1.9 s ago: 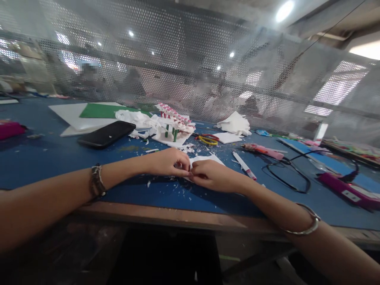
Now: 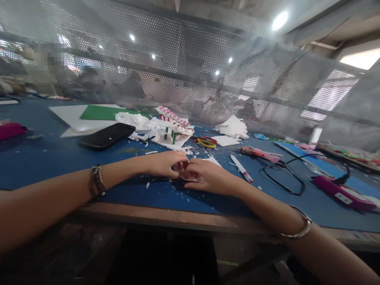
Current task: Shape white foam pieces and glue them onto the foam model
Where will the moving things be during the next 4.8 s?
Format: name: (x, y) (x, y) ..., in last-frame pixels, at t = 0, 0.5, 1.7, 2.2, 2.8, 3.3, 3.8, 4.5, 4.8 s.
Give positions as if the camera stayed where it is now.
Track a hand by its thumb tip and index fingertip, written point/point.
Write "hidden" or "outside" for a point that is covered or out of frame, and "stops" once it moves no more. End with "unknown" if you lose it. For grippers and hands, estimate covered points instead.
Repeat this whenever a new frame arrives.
thin white foam sheet: (202, 164) (196, 163) (194, 165) (193, 157) (193, 160) (194, 159) (193, 158) (193, 155) (192, 160)
left hand: (177, 174)/(184, 173) (190, 169)/(188, 168) (188, 181)/(198, 164) (193, 178)/(187, 175) (190, 170)/(183, 172) (189, 171)/(181, 172) (183, 172)/(194, 169) (193, 175)/(191, 171) (193, 159)/(191, 164)
right hand: (185, 184)/(187, 180) (200, 160)/(196, 161) (206, 176)/(202, 179) (202, 174)/(204, 178) (200, 174)/(203, 176) (199, 172)/(205, 176) (207, 174)/(200, 174) (202, 168)/(199, 171) (197, 161)/(194, 157)

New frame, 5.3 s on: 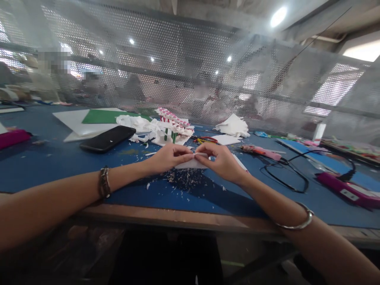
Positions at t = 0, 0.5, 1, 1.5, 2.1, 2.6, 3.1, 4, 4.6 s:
left hand: (194, 158)/(191, 164) (195, 160)/(195, 158) (190, 172)/(191, 172) (188, 180)/(189, 182) (189, 176)/(183, 178) (186, 180)/(188, 180) (188, 177)/(187, 179) (184, 174)/(188, 177) (193, 182)/(188, 179)
right hand: (195, 157)/(195, 158) (201, 157)/(199, 159) (196, 176)/(194, 170) (202, 182)/(198, 183) (201, 181)/(203, 184) (202, 181)/(198, 184) (204, 179)/(199, 183) (202, 178)/(199, 181) (208, 177)/(203, 181)

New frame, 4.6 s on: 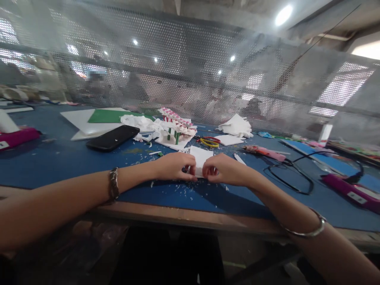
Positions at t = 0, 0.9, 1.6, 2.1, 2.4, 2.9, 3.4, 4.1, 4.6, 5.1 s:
thin white foam sheet: (201, 159) (211, 159) (207, 162) (207, 163) (206, 166) (204, 164) (202, 162) (201, 156) stops
left hand: (196, 181)/(190, 178) (199, 136)/(196, 139) (195, 140)/(196, 144) (196, 142)/(197, 144) (198, 146)/(196, 147) (196, 140)/(195, 142) (197, 139)/(195, 140) stops
right hand: (210, 177)/(205, 181) (198, 133)/(195, 130) (196, 143)/(195, 142) (197, 142)/(197, 142) (196, 142)/(196, 143) (199, 137)/(200, 139) (199, 139)/(201, 140) (204, 138)/(200, 139) (201, 134)/(203, 143) (201, 136)/(197, 133)

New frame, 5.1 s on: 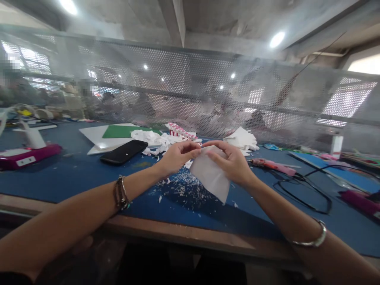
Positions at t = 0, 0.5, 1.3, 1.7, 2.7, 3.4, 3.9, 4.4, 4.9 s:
thin white foam sheet: (211, 173) (212, 173) (216, 179) (219, 182) (211, 178) (226, 168) (218, 185) stops
left hand: (203, 153)/(202, 153) (204, 153)/(201, 155) (206, 154)/(203, 156) (206, 157)/(204, 159) (205, 148)/(206, 150) (219, 177)/(215, 180) (215, 206)/(210, 207) (220, 207)/(216, 207) (219, 209)/(212, 209)
right hand: (208, 151)/(204, 148) (208, 151)/(206, 145) (206, 156)/(203, 157) (205, 155)/(204, 153) (213, 143)/(212, 148) (233, 182)/(226, 185) (229, 205)/(231, 212) (226, 206)/(226, 210) (230, 210)/(231, 215)

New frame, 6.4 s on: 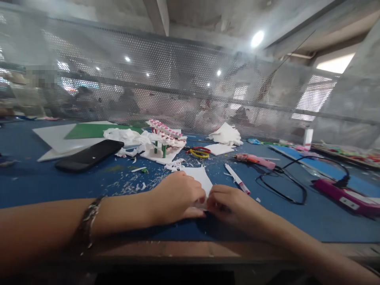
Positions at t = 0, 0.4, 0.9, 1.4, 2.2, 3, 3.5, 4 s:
thin white foam sheet: (198, 181) (195, 170) (187, 174) (190, 170) (191, 172) (192, 175) stops
left hand: (203, 218)/(197, 208) (200, 165)/(190, 172) (191, 162)/(184, 171) (188, 157)/(188, 163) (189, 157)/(190, 161) (187, 159)/(190, 162) (187, 161)/(188, 165) (189, 162)/(187, 163)
right hand: (211, 208)/(209, 213) (200, 161)/(199, 164) (191, 162)/(193, 166) (194, 156)/(191, 153) (190, 161)/(187, 159) (189, 163)/(188, 162) (189, 162)/(189, 164) (190, 159)/(190, 161)

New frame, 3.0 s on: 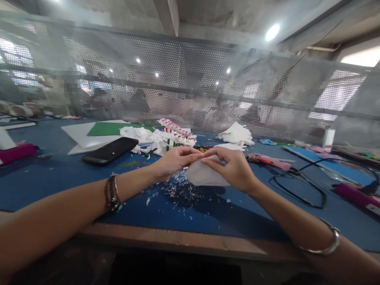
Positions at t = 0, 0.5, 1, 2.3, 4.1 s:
left hand: (201, 156)/(204, 160) (201, 158)/(201, 163) (203, 159)/(201, 160) (203, 160)/(201, 159) (199, 151)/(197, 152)

